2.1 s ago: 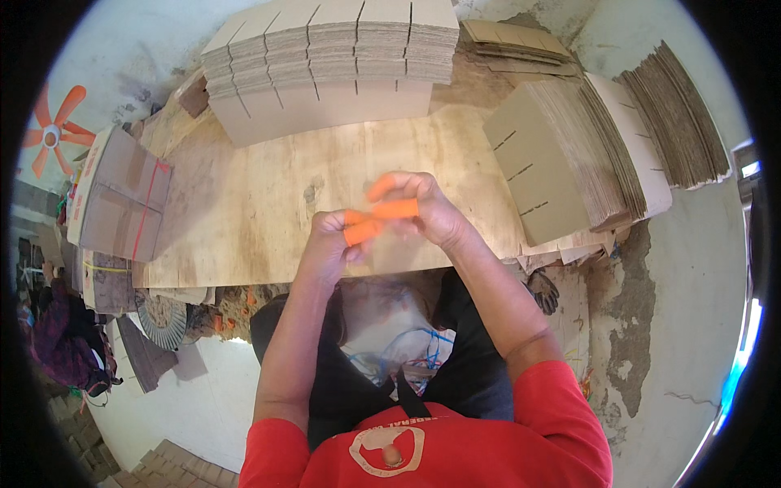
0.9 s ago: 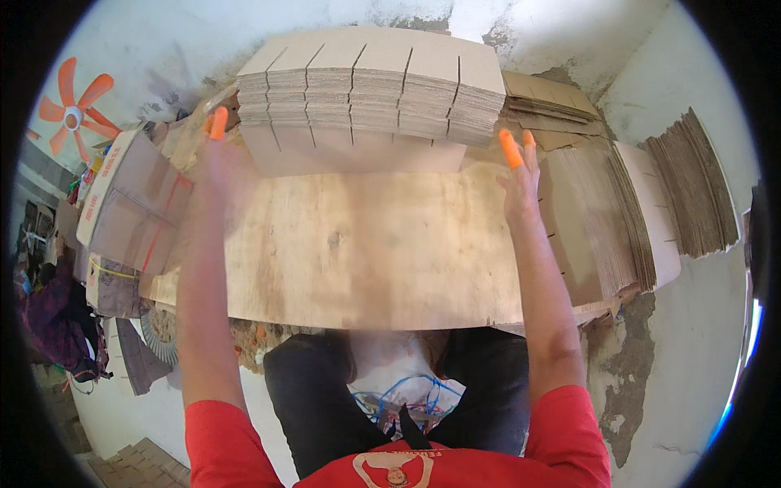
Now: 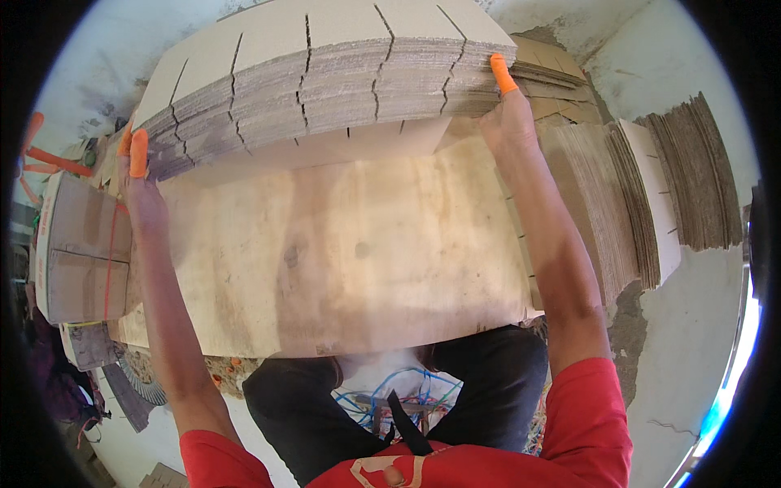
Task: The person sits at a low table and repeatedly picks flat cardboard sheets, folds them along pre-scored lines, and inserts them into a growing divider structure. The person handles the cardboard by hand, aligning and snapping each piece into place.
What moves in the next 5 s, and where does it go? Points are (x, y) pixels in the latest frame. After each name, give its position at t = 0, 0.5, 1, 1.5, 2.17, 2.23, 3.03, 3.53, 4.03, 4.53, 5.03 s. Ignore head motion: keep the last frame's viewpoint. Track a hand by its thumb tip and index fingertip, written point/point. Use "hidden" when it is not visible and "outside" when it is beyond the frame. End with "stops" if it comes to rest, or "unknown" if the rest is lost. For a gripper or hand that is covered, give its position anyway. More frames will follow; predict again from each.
short three-slot cardboard sheet: (558, 230) (558, 230) (558, 230) (640, 189) (624, 146) (620, 146) (600, 135) (561, 123) (588, 126) (545, 115) (564, 120)
long five-slot cardboard strip: (311, 30) (311, 30) (311, 30) (316, 23) (325, 68) (320, 74) (352, 193) (386, 230) (402, 219) (381, 242) (394, 234)
long five-slot cardboard strip: hidden hidden hidden hidden hidden hidden (388, 6) (388, 6) (388, 6) (327, 7) (383, 13)
left hand: (135, 140)/(134, 125) (151, 134)/(133, 136) (360, 42)/(357, 16) (372, 37)/(375, 19) (417, 87)/(450, 63) (411, 98)/(445, 74) (439, 237)/(479, 204) (436, 55)/(407, 19) (408, 109)/(410, 91) (388, 32)/(378, 18) (388, 41)/(426, 16)
right hand: (496, 53)/(484, 54) (503, 114)/(515, 93) (574, 241)/(594, 226) (630, 238)/(632, 238) (576, 193)/(576, 200) (571, 194)/(571, 201) (547, 191)/(553, 184) (518, 193)/(526, 184) (520, 207)/(523, 203) (507, 204)/(504, 205) (511, 201)/(509, 207)

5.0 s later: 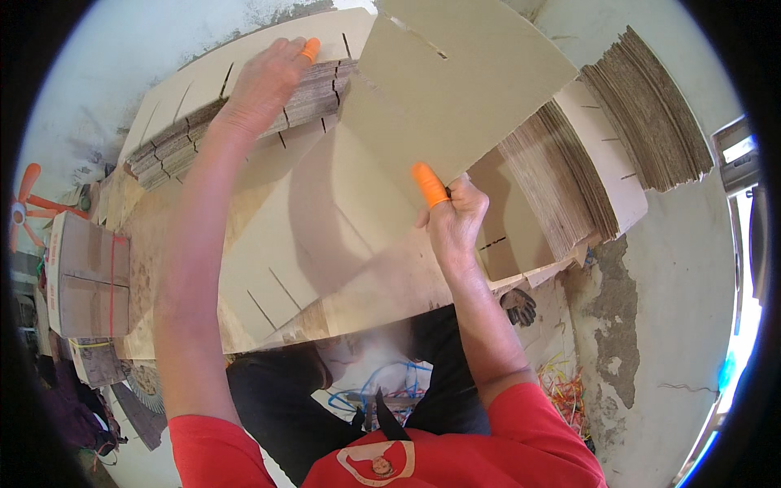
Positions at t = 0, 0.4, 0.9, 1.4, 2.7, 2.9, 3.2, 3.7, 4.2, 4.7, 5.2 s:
short three-slot cardboard sheet: (451, 91) (450, 89) (455, 83) (464, 100) (433, 109) (421, 108) (425, 106) (421, 101) (416, 109) (401, 122) (413, 192)
long five-slot cardboard strip: (320, 226) (321, 225) (327, 227) (339, 261) (340, 273) (340, 274) (348, 269) (355, 265) (352, 263) stops
long five-slot cardboard strip: (238, 71) (237, 111) (257, 140) (256, 179) (300, 207) (327, 215) (332, 211) (341, 212) (347, 232) (334, 284) (336, 236)
long five-slot cardboard strip: hidden hidden (239, 60) (239, 60) (239, 60) (239, 60) (246, 73) (250, 96) (267, 149) (274, 194) (304, 199)
left hand: (290, 72)/(313, 43) (297, 97)/(316, 60) (321, 140)/(345, 104) (346, 174)/(370, 136) (396, 212)/(386, 175) (314, 70)/(294, 56) (291, 66)/(292, 61) (301, 91)/(310, 80) (330, 138)/(339, 129) (347, 188)/(355, 169) (304, 245)/(274, 209)
right hand: (422, 179)/(423, 185) (428, 198)/(428, 203) (420, 175)/(425, 177) (438, 166)/(441, 164) (429, 165)/(434, 157) (426, 168)/(430, 162) (429, 169)/(430, 164) (423, 167)/(438, 173) (425, 172)/(435, 161) (422, 199)/(425, 192) (379, 173)/(378, 169)

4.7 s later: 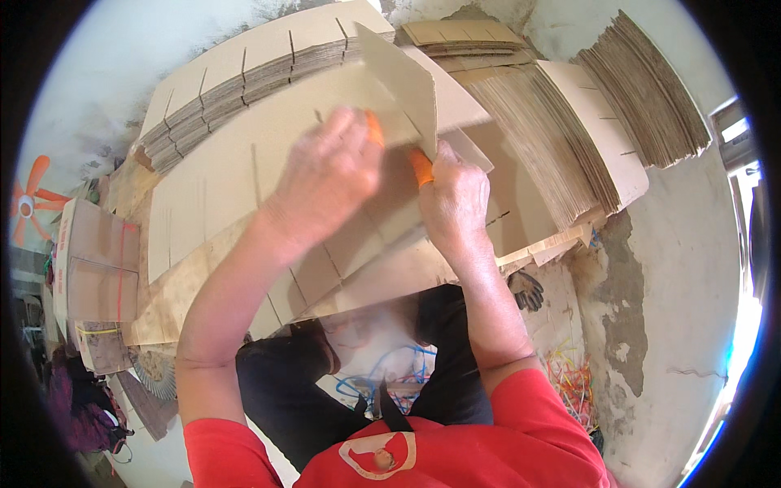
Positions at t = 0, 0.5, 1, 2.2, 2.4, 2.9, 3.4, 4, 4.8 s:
short three-slot cardboard sheet: (403, 91) (417, 164) (416, 193) (425, 195) stops
long five-slot cardboard strip: (357, 230) (356, 231) (346, 258) (351, 266) (351, 266) (352, 271) (351, 275) (344, 270) (353, 265)
long five-slot cardboard strip: (342, 238) (346, 199) (334, 211) (308, 219) stops
long five-slot cardboard strip: (287, 152) (314, 171) (295, 196) (275, 196) stops
short three-slot cardboard sheet: hidden (490, 159) (490, 159) (490, 159) (534, 141) (411, 164) (390, 171) (374, 193) (372, 215)
left hand: (354, 154)/(362, 136) (313, 208)/(284, 177) (306, 252)/(298, 242) (311, 250)/(286, 227) (336, 255)/(310, 231) (361, 255)/(353, 246) (359, 255)/(353, 245) (360, 253)/(354, 245) (356, 251)/(349, 240)
right hand: (425, 168)/(428, 161) (384, 150)/(383, 147) (478, 198)/(481, 179) (528, 175)/(540, 166) (570, 152)/(580, 149) (505, 158)/(501, 125) (464, 163)/(458, 137) (427, 195)/(413, 174) (430, 220)/(419, 212)

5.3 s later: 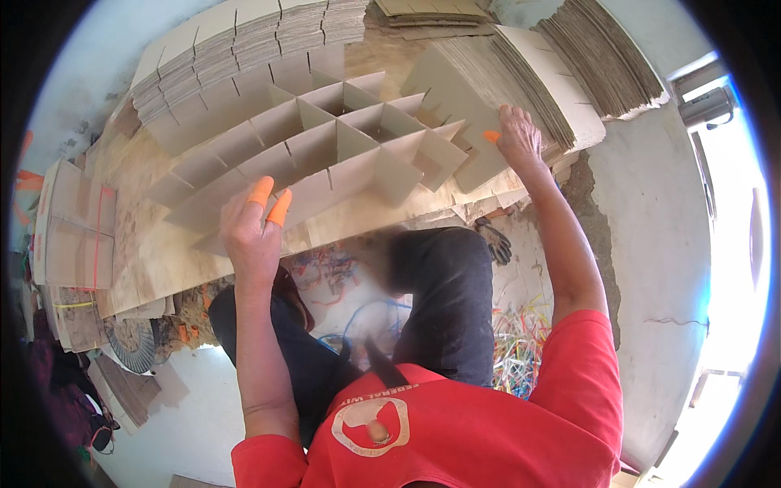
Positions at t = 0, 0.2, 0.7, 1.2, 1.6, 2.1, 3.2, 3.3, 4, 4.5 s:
long five-slot cardboard strip: (330, 189) (330, 189) (325, 191) (320, 193) (314, 194) (310, 199) (305, 206) (305, 206) (304, 204) (311, 202)
short three-slot cardboard sheet: (454, 110) (454, 110) (451, 101) (490, 79) (440, 74) (358, 101) (316, 118) (314, 120) (298, 157) (304, 161)
short three-slot cardboard sheet: hidden hidden hidden hidden (375, 98) (422, 189) (422, 189) (422, 189) (422, 189) (408, 132)
left hand: (283, 195)/(270, 178) (283, 197)/(269, 184) (286, 198)/(275, 188) (288, 196)/(275, 188) (289, 194)/(276, 186) (300, 193)/(290, 181) (299, 190)/(295, 182) (300, 191)/(296, 182) (298, 192)/(296, 182) (300, 191)/(288, 180)
right hand: (490, 131)/(501, 117) (490, 129)/(492, 117) (483, 125)/(490, 112) (530, 92)/(545, 77) (506, 87)/(505, 85) (432, 68)/(433, 29) (364, 101)/(345, 65) (363, 102)/(343, 65) (358, 165)/(332, 149) (449, 115)/(460, 107)

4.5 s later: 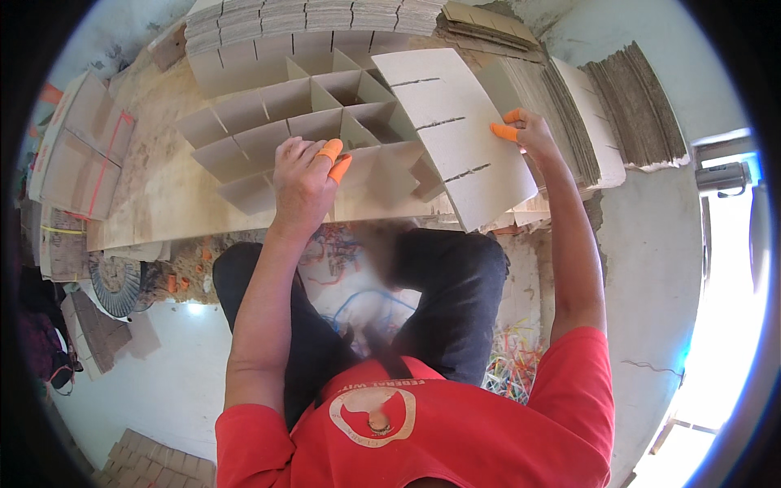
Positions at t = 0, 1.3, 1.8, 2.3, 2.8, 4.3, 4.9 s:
long five-slot cardboard strip: (354, 173) (323, 179) (309, 186) (301, 186) (302, 183) (265, 199) (258, 202)
short three-slot cardboard sheet: (458, 132) (502, 70) (263, 124) (261, 140) (271, 154) hidden hidden
short three-slot cardboard sheet: hidden (393, 134) (393, 134) (393, 134) (393, 134) (254, 122) (245, 136)
left hand: (345, 160)/(338, 145) (278, 174)/(263, 158) (288, 178)/(280, 167) (288, 175)/(281, 168) (286, 172)/(281, 168) (249, 187)/(242, 175) (253, 183)/(248, 175)
right hand: (493, 126)/(503, 122) (559, 68)/(552, 56) (350, 45)/(348, 13) (315, 93)/(309, 74) (313, 122)/(304, 100) (280, 55)/(280, 16) (245, 92)/(241, 65)

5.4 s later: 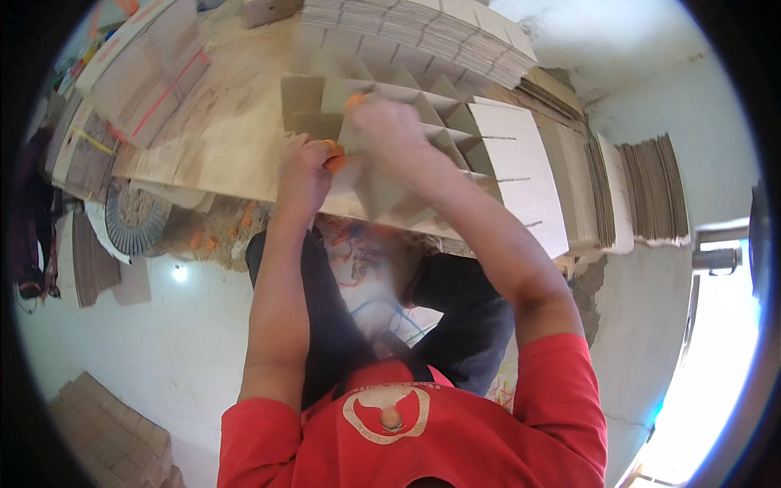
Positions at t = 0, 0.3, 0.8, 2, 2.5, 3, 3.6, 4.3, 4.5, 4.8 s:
long five-slot cardboard strip: (354, 177) (414, 184) (458, 175) (199, 42) (207, 127) (293, 76) stops
long five-slot cardboard strip: (323, 124) (416, 134) (423, 132) hidden hidden hidden hidden hidden hidden hidden
long five-slot cardboard strip: (311, 94) (394, 103) (411, 96) hidden hidden hidden hidden hidden hidden hidden
short three-slot cardboard sheet: (519, 171) (519, 171) (511, 179) (579, 170) (573, 133) (575, 108) (580, 116) (578, 112) (573, 108) (561, 101)
long five-slot cardboard strip: hidden (428, 0) (428, 0) (428, 0) (428, 0) outside (436, 13) (432, 55) (433, 88) (444, 120)
left hand: (336, 162)/(338, 154) (335, 165)/(337, 137) (364, 130)/(400, 62) (147, 147)/(136, 126) (252, 134)/(236, 119) (452, 27)/(456, 15) (468, 38)/(495, 34) (478, 96)/(500, 90) (475, 128)/(501, 119) (497, 109)/(509, 80)
right hand: (358, 134)/(357, 123) (355, 143)/(356, 131) (535, 167)/(549, 155) (601, 170)/(607, 178) (596, 166)/(595, 162) (571, 147)/(577, 145) (566, 148)/(566, 144) (553, 134)/(561, 124) (546, 136)/(553, 125) (525, 145)/(534, 131)

